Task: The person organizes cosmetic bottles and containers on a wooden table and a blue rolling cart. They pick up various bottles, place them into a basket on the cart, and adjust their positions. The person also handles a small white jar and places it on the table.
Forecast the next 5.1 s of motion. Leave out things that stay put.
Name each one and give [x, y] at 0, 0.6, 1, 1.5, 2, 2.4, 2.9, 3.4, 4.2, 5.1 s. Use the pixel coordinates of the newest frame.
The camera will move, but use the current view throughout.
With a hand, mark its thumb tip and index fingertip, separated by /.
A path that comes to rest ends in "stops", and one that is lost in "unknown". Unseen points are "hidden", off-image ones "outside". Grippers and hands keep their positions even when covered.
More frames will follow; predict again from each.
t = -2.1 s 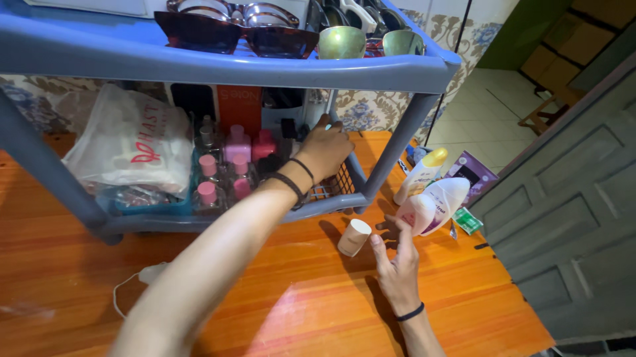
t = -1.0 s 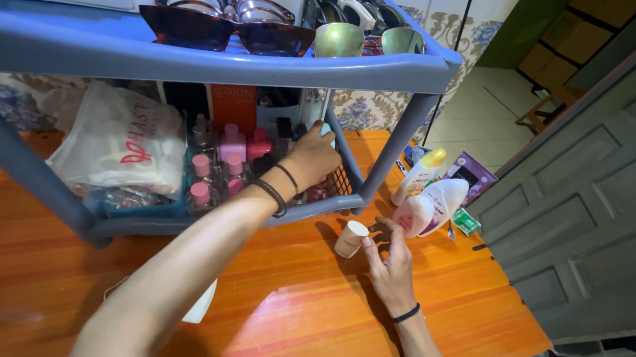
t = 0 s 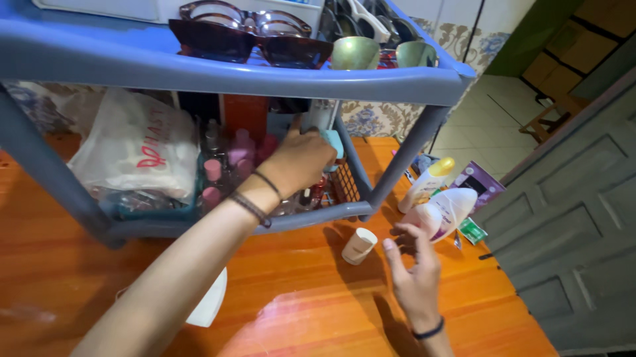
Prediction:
slim dark red vial with white cap: hidden hidden hidden [330, 155] [287, 156] hidden hidden hidden [254, 155] [260, 156]
left hand: [317, 168]/[327, 165] [241, 166]/[264, 156] [242, 167]/[261, 157] [237, 161]/[256, 152] [235, 159]/[250, 151] [242, 169]/[252, 160] [231, 164]/[238, 155] [213, 162]/[226, 150] [228, 172]/[233, 174] [232, 167]/[241, 152]
right hand: [388, 238]/[397, 226] [333, 174]/[338, 173] [333, 195]/[336, 188] [335, 144]/[348, 140] [285, 154]/[299, 143] [289, 153]/[297, 146] [288, 147]/[294, 141] [256, 156]/[262, 148] [256, 162]/[254, 152] [326, 149]/[327, 143]

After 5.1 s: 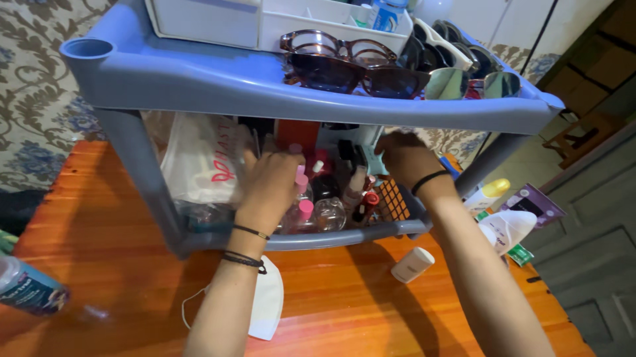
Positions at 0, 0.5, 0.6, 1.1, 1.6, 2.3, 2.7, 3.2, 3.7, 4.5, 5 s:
left hand: [295, 182]/[304, 168] [299, 183]/[305, 168] [297, 182]/[304, 167] [287, 179]/[303, 168] [275, 174]/[287, 159] [268, 174]/[283, 160] [271, 172]/[283, 163] [288, 176]/[294, 165] [287, 173]/[302, 147] [281, 165]/[297, 147] [273, 169]/[282, 158]
right hand: [380, 165]/[381, 159] [366, 173]/[361, 168] [363, 171]/[359, 167] [372, 138]/[376, 133] [325, 125]/[335, 118] [288, 163]/[301, 166] [338, 129]/[341, 121] [370, 152]/[373, 152] [362, 176]/[355, 165] [379, 118]/[382, 110] [329, 131]/[334, 112]

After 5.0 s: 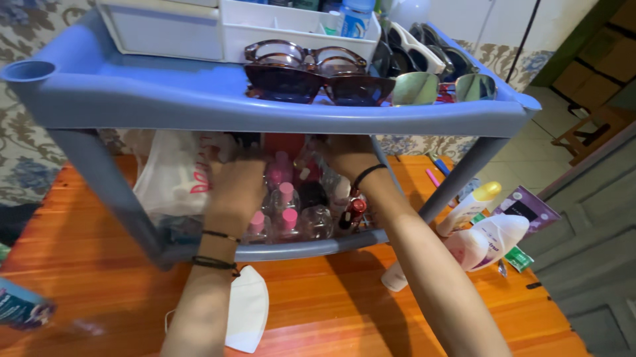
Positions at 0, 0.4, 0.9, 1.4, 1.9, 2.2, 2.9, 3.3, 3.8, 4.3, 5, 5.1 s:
left hand: [258, 179]/[267, 168] [272, 181]/[276, 183] [274, 186]/[279, 184] [272, 184]/[280, 175] [280, 182]/[290, 165] [273, 176]/[283, 173] [267, 173]/[279, 165] [268, 175]/[280, 161] [276, 186]/[286, 176] [276, 186]/[284, 176] [282, 186]/[296, 165] [286, 185]/[299, 162]
right hand: [313, 140]/[319, 120] [291, 162]/[294, 159] [286, 182]/[291, 172] [341, 137]/[344, 121] [341, 166]/[346, 160] [341, 162]/[342, 137] [299, 159]/[304, 146] [294, 169]/[297, 170] [296, 172]/[299, 166] [292, 184]/[300, 172] [347, 151]/[344, 146] [370, 157]/[365, 155]

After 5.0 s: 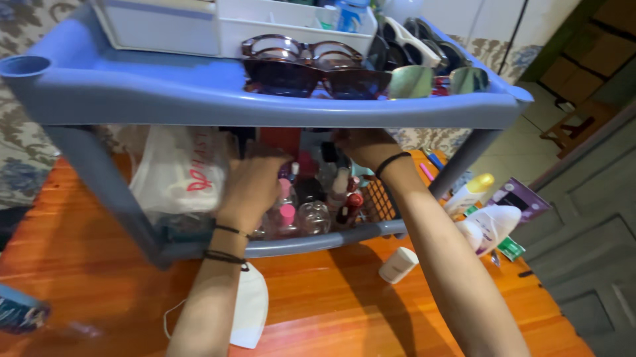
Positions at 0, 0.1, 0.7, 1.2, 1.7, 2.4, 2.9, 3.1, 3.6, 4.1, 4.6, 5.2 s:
clear spray bottle with white nozzle: [338, 189] [338, 189] [338, 189] [338, 189] [338, 189] [338, 189] [338, 189] [338, 189] [332, 186] [331, 177] [323, 164] [327, 167]
left hand: [277, 181]/[291, 159] [282, 179]/[294, 156] [286, 182]/[297, 151] [285, 179]/[301, 157] [283, 176]/[300, 160] [280, 171]/[294, 156] [280, 167]/[295, 156] [280, 169]/[294, 157] [281, 166]/[297, 153] [278, 168]/[296, 159] [280, 168]/[299, 156] [289, 172]/[302, 164]
right hand: [340, 144]/[337, 139] [363, 149]/[357, 148] [354, 189]/[353, 187] [356, 182]/[356, 185] [314, 164]/[326, 131] [326, 159]/[321, 135] [324, 168]/[316, 120] [324, 161]/[327, 127] [334, 186]/[333, 175] [335, 166]/[334, 153] [330, 147]/[332, 135] [337, 159]/[331, 145]

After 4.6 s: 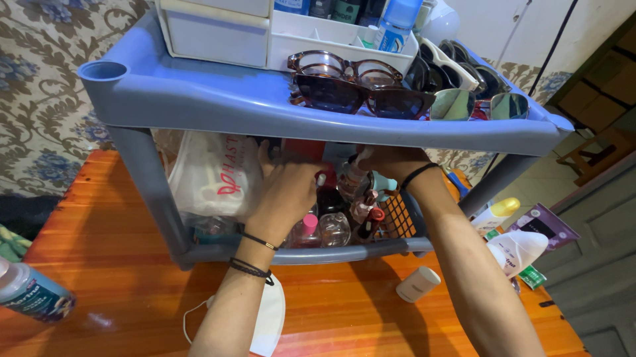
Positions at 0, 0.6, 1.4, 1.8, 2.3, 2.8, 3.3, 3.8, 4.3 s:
left hand: [310, 180]/[329, 169] [318, 184]/[332, 177] [316, 183]/[329, 177] [315, 182]/[328, 177] [322, 187]/[335, 181] [326, 190]/[340, 183] [326, 188]/[338, 183] [324, 185]/[338, 181] [334, 194]/[350, 187]
right hand: [360, 162]/[362, 150] [365, 174]/[359, 160] [377, 190]/[376, 175] [365, 207]/[380, 204] [362, 206]/[377, 208] [355, 208]/[375, 210] [354, 216]/[375, 221] [368, 225]/[366, 224] [357, 205]/[372, 224]

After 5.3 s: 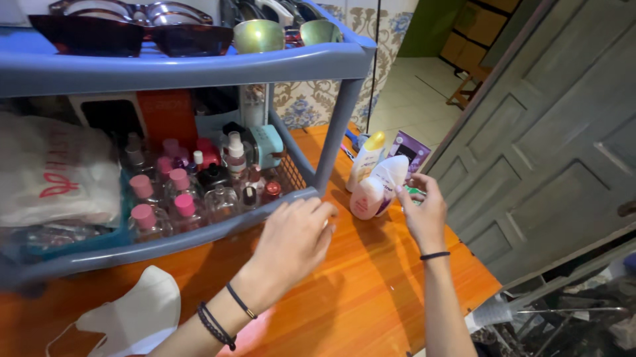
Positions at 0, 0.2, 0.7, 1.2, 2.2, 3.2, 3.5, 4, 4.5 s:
white and purple lotion bottle: [390, 178] [390, 181] [418, 179] [302, 165] [272, 150] [272, 155] [267, 156] [264, 149] [266, 147]
left hand: [330, 229]/[330, 221] [340, 243]/[341, 234] [273, 190]/[276, 180] [257, 182]/[266, 149] [232, 165]/[236, 149] [239, 169]/[239, 155] [241, 170]/[241, 156] [253, 168]/[255, 155] [253, 167]/[256, 156]
right hand: [399, 189]/[413, 177] [393, 191]/[404, 177] [421, 187]/[433, 179] [312, 177]/[310, 157] [272, 147]/[270, 118] [284, 146]/[269, 121] [289, 141]/[263, 108] [386, 142]/[373, 117] [385, 152]/[376, 138]

